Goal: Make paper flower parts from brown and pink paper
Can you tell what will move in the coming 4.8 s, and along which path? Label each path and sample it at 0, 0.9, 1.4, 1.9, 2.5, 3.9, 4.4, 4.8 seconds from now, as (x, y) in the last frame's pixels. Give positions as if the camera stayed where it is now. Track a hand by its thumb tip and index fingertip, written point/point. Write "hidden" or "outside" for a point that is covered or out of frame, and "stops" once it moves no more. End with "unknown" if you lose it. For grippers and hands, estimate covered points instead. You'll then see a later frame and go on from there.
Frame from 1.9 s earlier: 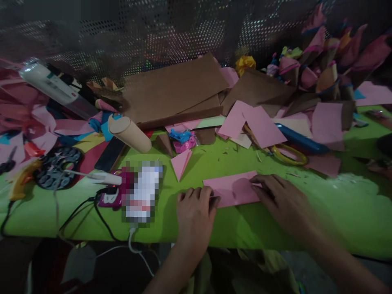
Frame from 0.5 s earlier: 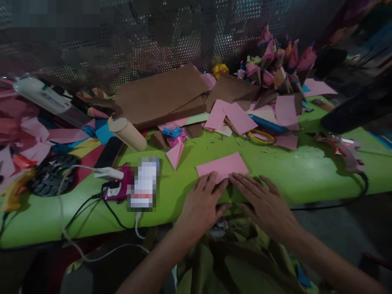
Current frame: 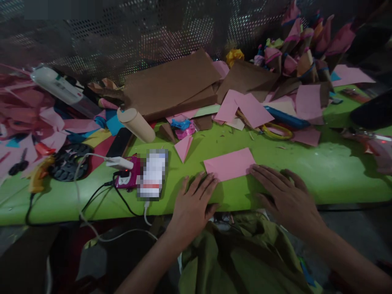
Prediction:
pink paper sheet: (230, 165) (231, 170) (235, 173) (248, 182) (245, 177) (239, 172) stops
left hand: (218, 203)/(219, 179) (217, 184)/(214, 164) (222, 186)/(231, 169) (240, 227)/(239, 180) (227, 200)/(234, 191) (215, 179)/(213, 181) (216, 179)/(218, 170) (214, 181)/(222, 169)
right hand: (257, 191)/(249, 168) (256, 187)/(248, 169) (257, 181)/(229, 166) (258, 177)/(255, 178) (268, 183)/(255, 180) (257, 167)/(260, 168) (257, 170)/(250, 166) (257, 169)/(250, 165)

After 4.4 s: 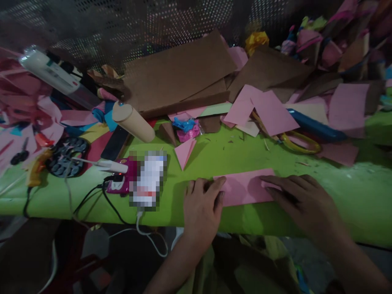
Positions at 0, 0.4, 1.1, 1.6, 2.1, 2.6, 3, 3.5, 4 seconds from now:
pink paper sheet: (245, 187) (245, 187) (246, 183) (248, 181) (246, 186) (244, 187) (242, 187) (255, 136) (246, 109)
left hand: (218, 192)/(222, 181) (216, 193)/(227, 180) (243, 222)/(252, 198) (242, 223)/(248, 196) (226, 226)/(233, 198) (220, 228)/(228, 201) (220, 225)/(223, 197) (219, 152)/(202, 125) (233, 128)/(232, 127)
right hand: (269, 189)/(259, 180) (269, 188)/(259, 180) (273, 185)/(261, 175) (259, 224)/(250, 202) (276, 216)/(267, 200) (279, 216)/(272, 202) (253, 187)/(246, 168) (264, 152)/(270, 150) (252, 138)/(247, 123)

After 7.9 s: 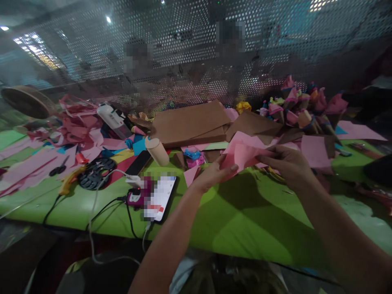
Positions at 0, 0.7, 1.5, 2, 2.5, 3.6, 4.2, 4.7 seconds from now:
left hand: (239, 169)/(231, 155) (236, 162)/(232, 163) (236, 167)/(234, 166) (240, 168)/(234, 167) (242, 168)/(237, 164) (243, 167)/(237, 170) (247, 170)/(238, 174) (247, 170)/(240, 169)
right hand: (252, 159)/(259, 156) (254, 159)/(264, 153) (246, 158)/(251, 163) (245, 159)/(251, 163) (244, 161)/(248, 158) (249, 156)/(249, 161) (272, 141)/(272, 150) (246, 160)/(247, 163)

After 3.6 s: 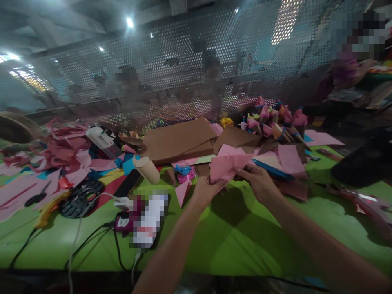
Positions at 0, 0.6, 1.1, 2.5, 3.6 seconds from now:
pink paper sheet: (227, 167) (227, 169) (227, 168) (228, 167) (229, 176)
left hand: (230, 180)/(226, 182) (234, 182)/(227, 187) (234, 182)/(229, 181) (233, 182)/(228, 181) (222, 174)/(219, 174)
right hand: (234, 169)/(236, 173) (251, 154)/(254, 161) (231, 173)/(234, 176) (232, 171)/(237, 174) (232, 174)/(230, 169)

